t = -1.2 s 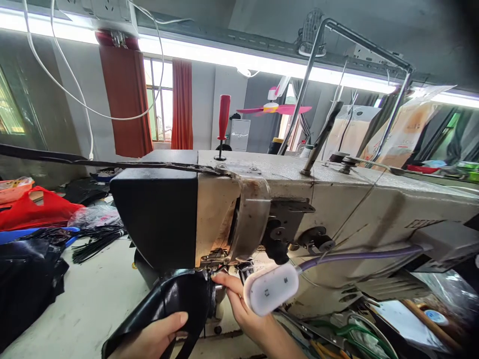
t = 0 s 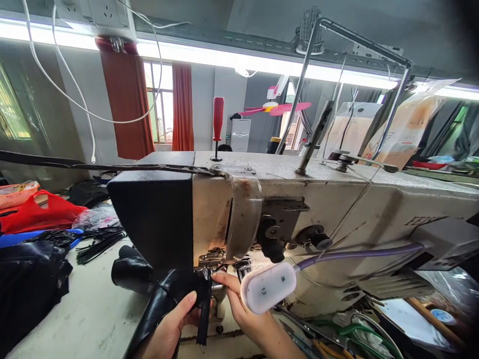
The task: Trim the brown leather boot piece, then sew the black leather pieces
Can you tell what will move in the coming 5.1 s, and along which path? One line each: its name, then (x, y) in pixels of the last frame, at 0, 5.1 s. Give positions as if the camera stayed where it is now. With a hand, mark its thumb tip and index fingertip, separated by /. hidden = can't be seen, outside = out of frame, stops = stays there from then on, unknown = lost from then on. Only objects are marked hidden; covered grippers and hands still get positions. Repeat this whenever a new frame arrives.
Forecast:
black leather boot piece: (171, 297) outside
left hand: (197, 291)/(209, 302) outside
right hand: (228, 286)/(214, 277) outside

